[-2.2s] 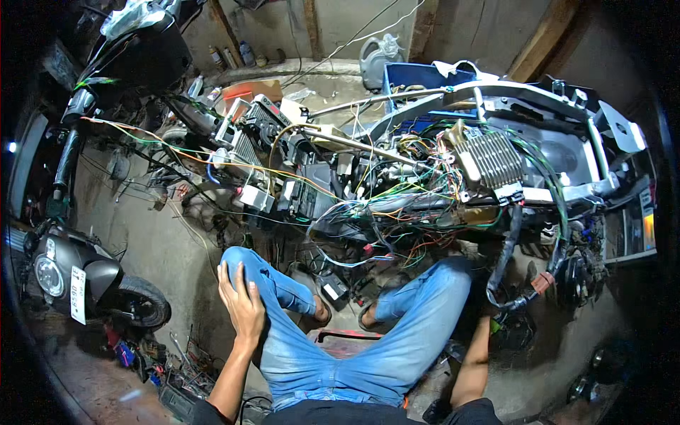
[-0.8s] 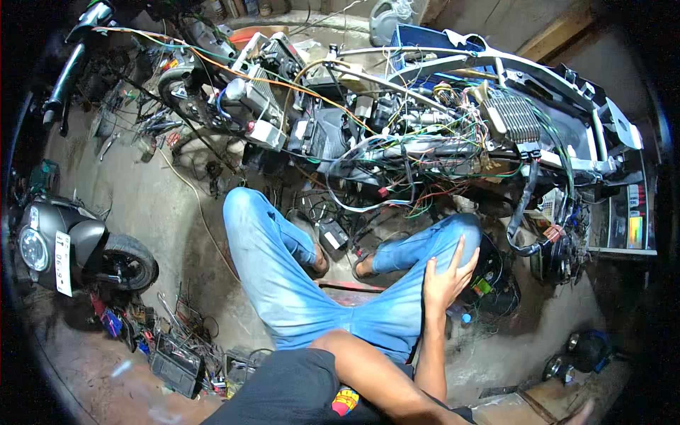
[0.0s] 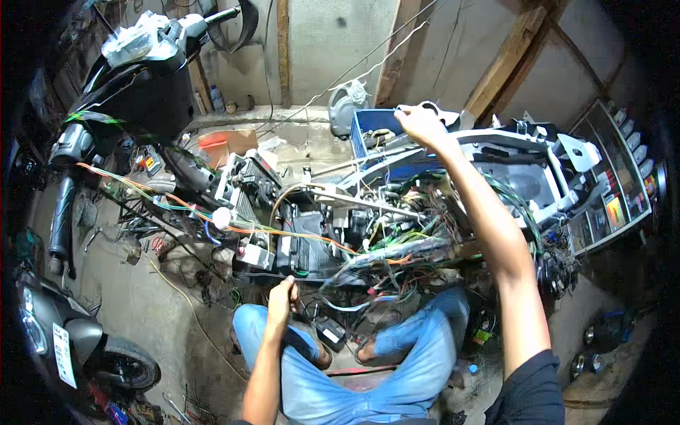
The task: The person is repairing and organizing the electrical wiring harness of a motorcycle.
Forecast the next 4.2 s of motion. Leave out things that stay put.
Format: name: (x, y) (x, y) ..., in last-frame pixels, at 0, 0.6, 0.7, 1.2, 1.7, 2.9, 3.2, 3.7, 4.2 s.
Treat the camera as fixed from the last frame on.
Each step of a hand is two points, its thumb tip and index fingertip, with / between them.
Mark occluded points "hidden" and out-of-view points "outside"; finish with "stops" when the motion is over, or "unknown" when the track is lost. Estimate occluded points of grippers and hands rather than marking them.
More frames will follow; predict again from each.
bundle of loose yellow and multicolored wires: hidden (370, 152) (363, 144) (420, 89) (459, 98) (407, 87) (422, 31) (425, 7) outside
left hand: (287, 279)/(292, 299) (300, 282)/(300, 300) (298, 280)/(299, 299) (270, 282)/(279, 298) (357, 130)/(351, 131) (348, 82)/(346, 86) (321, 57)/(309, 67) outside unknown
right hand: (396, 115)/(403, 116) (374, 145)/(372, 145) (372, 122)/(368, 120) (439, 54)/(425, 35) (495, 99)/(487, 84) (485, 151)/(476, 136) (516, 149)/(511, 126) (520, 179)/(520, 148) (511, 32)/outside

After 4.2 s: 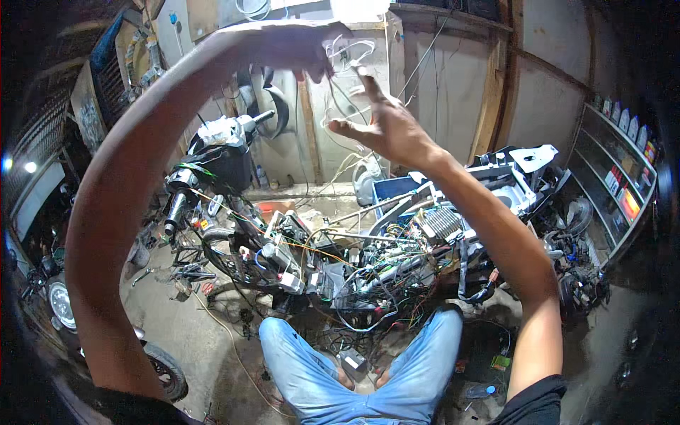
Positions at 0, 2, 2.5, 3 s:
bundle of loose yellow and multicolored wires: (345, 101) (436, 121) (442, 134) (477, 124)
left hand: (321, 72)/(347, 40) (402, 171)/(394, 196) (336, 211)/(325, 220) (331, 204)/(320, 203)

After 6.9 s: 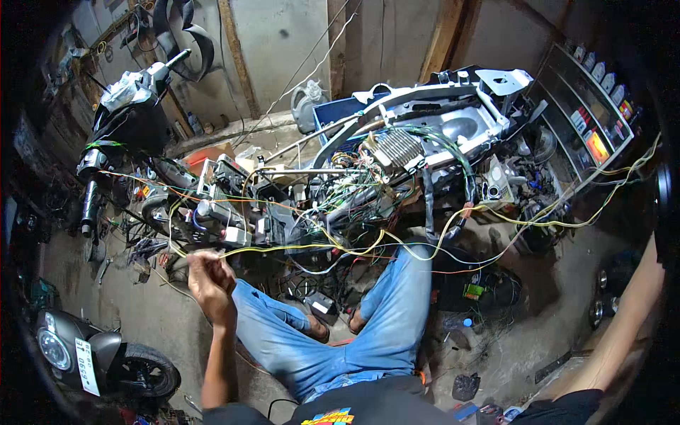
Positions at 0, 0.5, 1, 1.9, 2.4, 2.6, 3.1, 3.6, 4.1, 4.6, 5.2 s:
bundle of loose yellow and multicolored wires: (436, 244) (458, 190) (476, 200) (469, 205) (429, 218) (412, 226) (393, 240) (385, 260) stops
long green wire: hidden hidden (514, 141) (533, 68) (401, 49) (372, 86) (264, 215) (295, 284) (331, 265) (324, 259) (344, 260)
left hand: (192, 260)/(215, 263) (208, 346)/(213, 340) (179, 267)/(186, 257) (462, 150)/(461, 162) (186, 163)/(185, 187) (157, 212)/(155, 235) (163, 258)/(174, 265) (210, 279)/(227, 292) (295, 279)/(297, 296) (311, 289)/(313, 302) (338, 296)/(337, 303)

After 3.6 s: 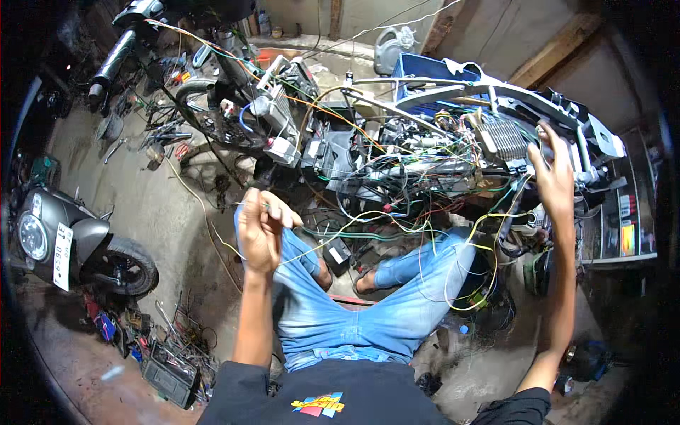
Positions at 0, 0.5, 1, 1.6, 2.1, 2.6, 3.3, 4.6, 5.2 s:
long green wire: (356, 236) (401, 229) (398, 219) (410, 227) (413, 240) (411, 238) (391, 268) (396, 260) (393, 263)
left hand: (249, 194)/(265, 217) (354, 228)/(347, 249) (368, 247)/(363, 261) (389, 263)/(383, 270) (401, 268)/(383, 283) (395, 265)/(395, 264) (388, 260)/(392, 262) (387, 256)/(390, 256) (377, 253)/(382, 255)
right hand: (533, 151)/(542, 132) (379, 262)/(378, 236) (374, 246)/(374, 236) (402, 257)/(403, 250) (413, 260)/(413, 257) (413, 252)/(411, 248) (415, 151)/(415, 144) (411, 142)/(418, 145) (411, 141)/(417, 142)

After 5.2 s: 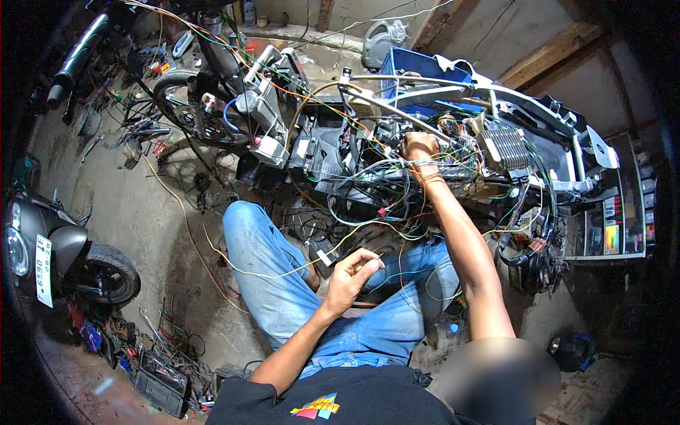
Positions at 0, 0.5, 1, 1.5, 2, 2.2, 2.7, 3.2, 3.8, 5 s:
long green wire: (393, 274) (386, 276) (406, 238) (413, 236) (415, 238) (429, 240) (415, 239) (386, 230) (370, 226) (410, 239)
orange-handled scissors: hidden hidden hidden (407, 367) (407, 367) (407, 367) (407, 367) (411, 368) (415, 369) (433, 281)
left hand: (376, 264)/(381, 266) (355, 255)/(360, 255) (376, 267)/(380, 271) (381, 278)/(383, 278) (388, 270)/(390, 275) (387, 267)/(390, 270) (354, 242)/(353, 239) (359, 227)/(361, 227) (345, 260)/(350, 274) (411, 273)/(405, 280)
right hand: (405, 142)/(410, 144) (409, 181)/(407, 169) (408, 274)/(407, 251) (402, 274)/(403, 264) (412, 266)/(400, 267) (414, 261)/(402, 262) (426, 328)/(422, 319) (396, 365)/(401, 359) (420, 365)/(425, 364) (405, 307)/(431, 271)

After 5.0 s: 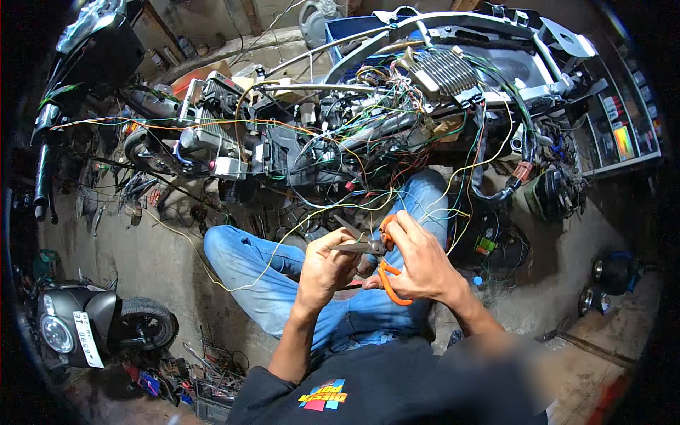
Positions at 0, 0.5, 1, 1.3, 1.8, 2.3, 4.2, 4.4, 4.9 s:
long green wire: (345, 210) (344, 209) (343, 209) (344, 208) (330, 206) (327, 211) (334, 206) (325, 207) (329, 170)
orange-handled scissors: (378, 250) (375, 253) (369, 259) (364, 261) (360, 258) (349, 264) (375, 249) (482, 237) (477, 301)
left hand: (352, 246)/(357, 254) (342, 244)/(348, 261) (335, 248)/(338, 266) (325, 254)/(325, 269) (307, 244)/(315, 262) (312, 247)/(321, 264) (294, 216)/(310, 235) (247, 182)/(265, 177) (294, 118)/(302, 122)
right hand: (369, 282)/(391, 236) (362, 284)/(382, 244) (358, 288)/(374, 257) (354, 286)/(372, 263) (351, 281)/(367, 247) (338, 286)/(356, 258) (364, 264)/(382, 244) (461, 242)/(455, 235) (471, 293)/(467, 302)

